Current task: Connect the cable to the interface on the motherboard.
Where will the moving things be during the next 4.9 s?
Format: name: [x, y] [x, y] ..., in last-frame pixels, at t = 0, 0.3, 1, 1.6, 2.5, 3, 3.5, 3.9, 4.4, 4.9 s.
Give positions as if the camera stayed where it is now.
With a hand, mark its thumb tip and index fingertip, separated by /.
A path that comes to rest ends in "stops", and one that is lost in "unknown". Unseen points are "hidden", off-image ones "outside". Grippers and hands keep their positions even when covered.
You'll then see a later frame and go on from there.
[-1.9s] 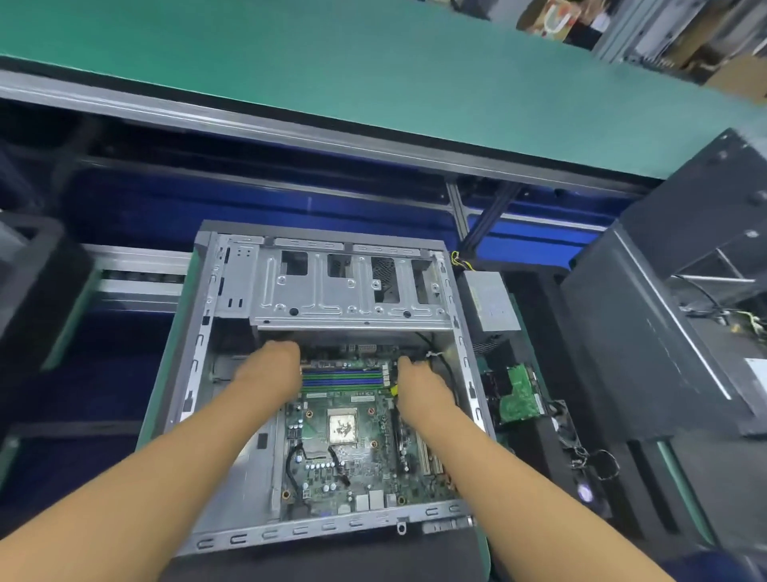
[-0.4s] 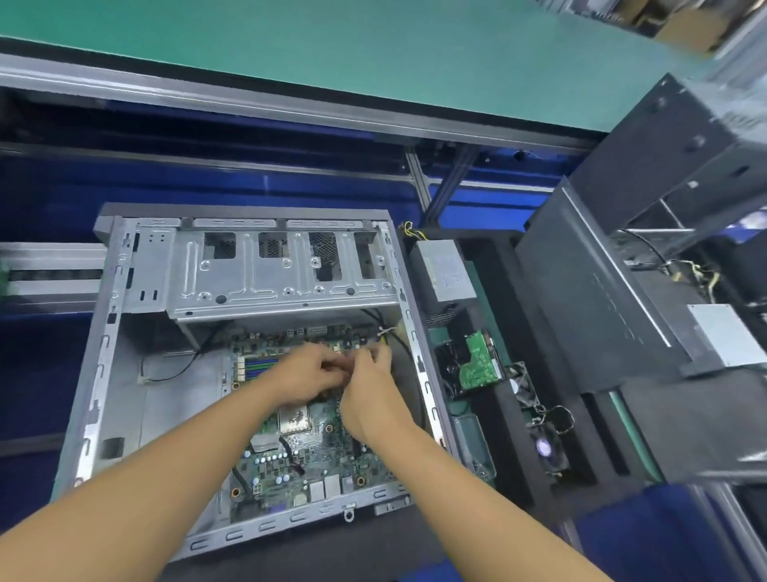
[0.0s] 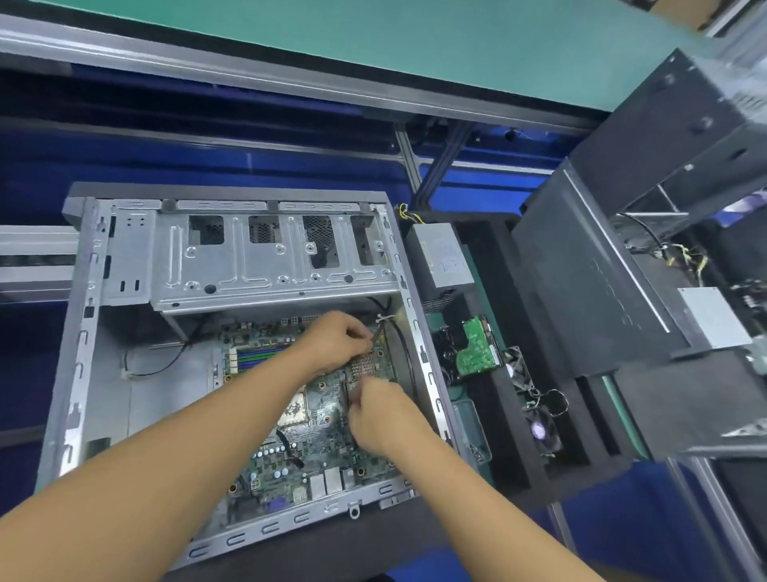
long thick black cable: [404, 348] [409, 355] [407, 357] [407, 358] [405, 357] [405, 372] [316, 396] [329, 383] [340, 385] [363, 399]
left hand: [373, 343]/[375, 339] [383, 330]/[372, 334] [382, 335]/[376, 336] [380, 341]/[378, 338] [389, 341]/[379, 338] [402, 337]/[402, 358] [337, 328]/[349, 336] [327, 311]/[337, 309] [356, 328]/[366, 331] [364, 338]/[376, 308]
right hand: [355, 405]/[358, 405] [355, 423]/[360, 432] [353, 434]/[353, 431] [357, 431]/[356, 431] [353, 431]/[353, 430] [354, 428]/[362, 421] [341, 447]/[352, 458] [386, 427]/[385, 406] [369, 424]/[374, 428] [385, 440]/[391, 446]

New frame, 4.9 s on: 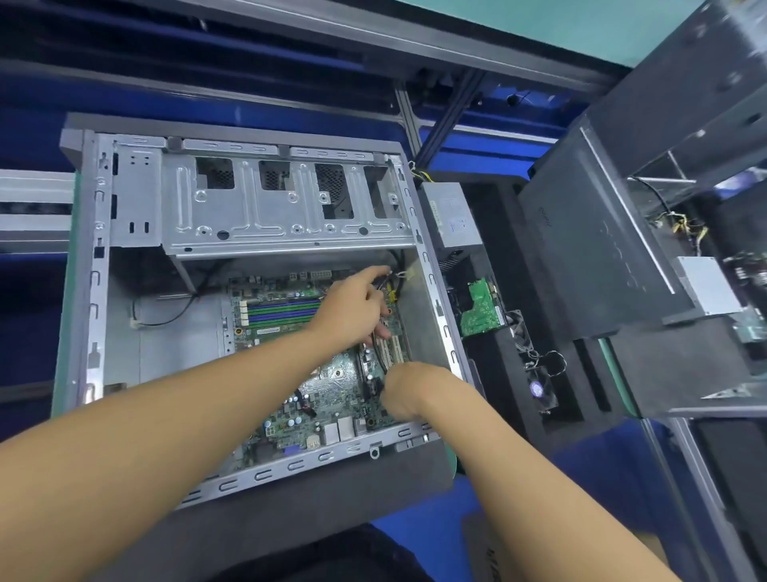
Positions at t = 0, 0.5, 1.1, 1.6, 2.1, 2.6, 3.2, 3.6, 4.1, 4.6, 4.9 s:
long thick black cable: [379, 350] [370, 353] [375, 363] [376, 363] [384, 346] [395, 319] [403, 339] [405, 331] [404, 334] [409, 336] [411, 342]
left hand: [377, 293]/[388, 265] [362, 288]/[368, 262] [364, 294]/[366, 272] [365, 298]/[368, 275] [396, 290]/[412, 319] [398, 382]/[390, 370] [414, 396]/[420, 386] [414, 389]/[410, 371] [421, 389]/[405, 378] [423, 391]/[399, 383] [422, 392]/[399, 384]
right hand: [396, 392]/[400, 398] [394, 387]/[394, 392] [398, 397]/[398, 394] [397, 395]/[396, 393] [401, 397]/[401, 381] [403, 377]/[412, 341] [433, 288]/[408, 286] [432, 299]/[416, 302] [435, 295]/[421, 295] stops

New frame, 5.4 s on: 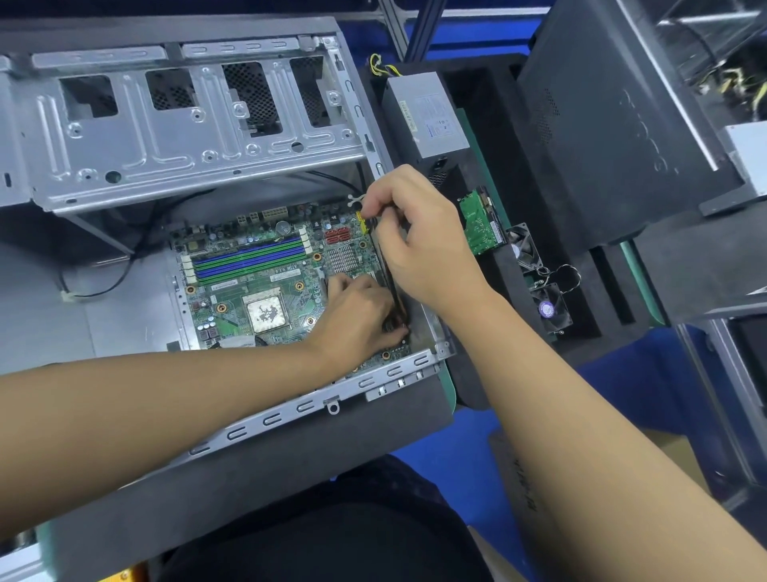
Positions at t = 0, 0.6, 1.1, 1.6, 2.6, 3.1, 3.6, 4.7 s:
long thick black cable: [386, 270] [383, 264] [385, 264] [386, 267] [378, 235] [371, 238] [362, 231] [378, 230]
left hand: [404, 329]/[385, 323] [403, 331]/[389, 321] [400, 338]/[382, 326] [412, 341]/[384, 327] [406, 328]/[392, 308] [392, 325]/[393, 312] [389, 325]/[389, 316] [212, 328]/[192, 339]
right hand: [397, 214]/[376, 216] [400, 213]/[376, 213] [401, 214]/[377, 212] [401, 215]/[377, 213] [397, 215]/[373, 218] [395, 214]/[372, 218] [390, 210]/[367, 218] [279, 319]/[283, 324]

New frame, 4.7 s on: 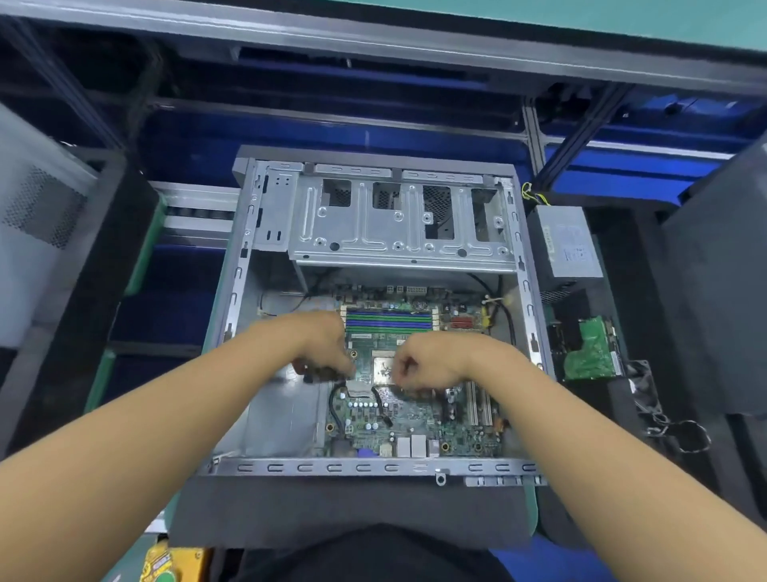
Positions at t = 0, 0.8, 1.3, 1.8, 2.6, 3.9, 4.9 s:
black cable with white label: [358, 389] [360, 401] [356, 404] [353, 402] [353, 403] [349, 411] [349, 411]
left hand: [348, 370]/[331, 373] [343, 399]/[354, 398] [344, 400]/[357, 392] [328, 416]/[334, 409] [328, 417]/[327, 413] stops
right hand: [401, 380]/[401, 385] [366, 443]/[370, 435] [362, 442]/[358, 436] [361, 442]/[361, 433] [359, 444]/[361, 437] [360, 437]/[354, 434] [363, 437]/[366, 438]

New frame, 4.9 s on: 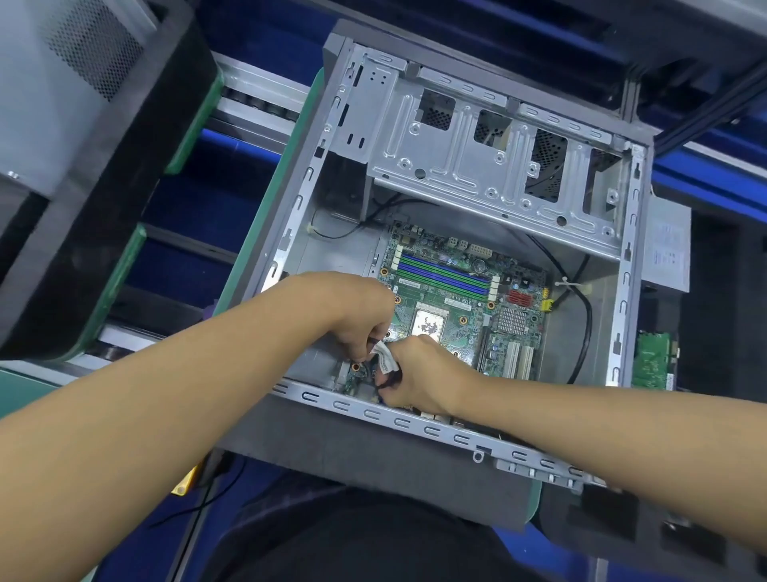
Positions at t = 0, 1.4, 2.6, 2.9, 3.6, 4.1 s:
thin black cable with green connector: hidden hidden hidden [445, 246] [410, 269] [435, 272]
left hand: [363, 355]/[359, 349] [362, 358]/[362, 351] [431, 237]/[413, 240] [439, 244]/[441, 263] [413, 261]/[422, 278] [429, 274]/[440, 288]
right hand: [389, 386]/[393, 389] [381, 388]/[402, 381] [488, 286]/[499, 292] [485, 284]/[485, 270] [432, 293]/[421, 296] [429, 270]/[427, 268]

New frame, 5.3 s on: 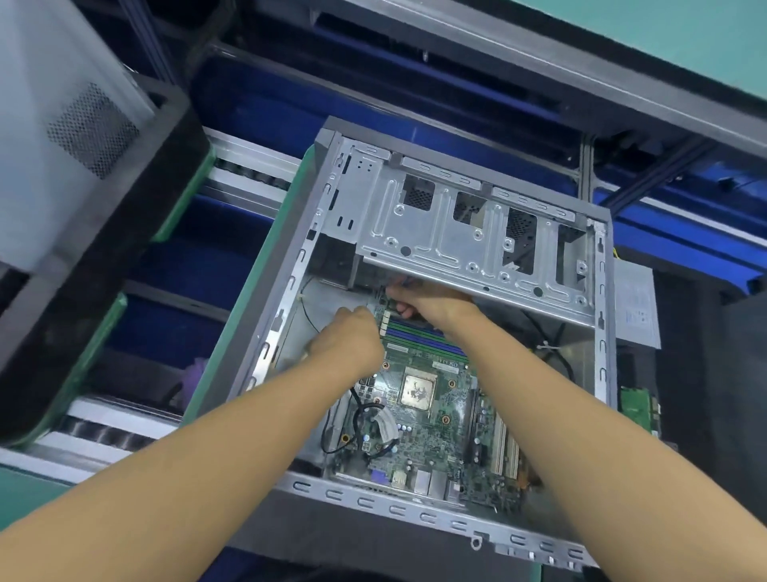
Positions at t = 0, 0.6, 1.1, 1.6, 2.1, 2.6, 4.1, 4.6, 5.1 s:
right hand: [387, 290]/[387, 296] [392, 296]/[403, 308] [393, 303]/[398, 315] [386, 294]/[386, 293] [378, 296]/[383, 296] [387, 298]/[382, 295] [402, 353]/[398, 362] [402, 295]/[396, 311] [390, 286]/[392, 275]

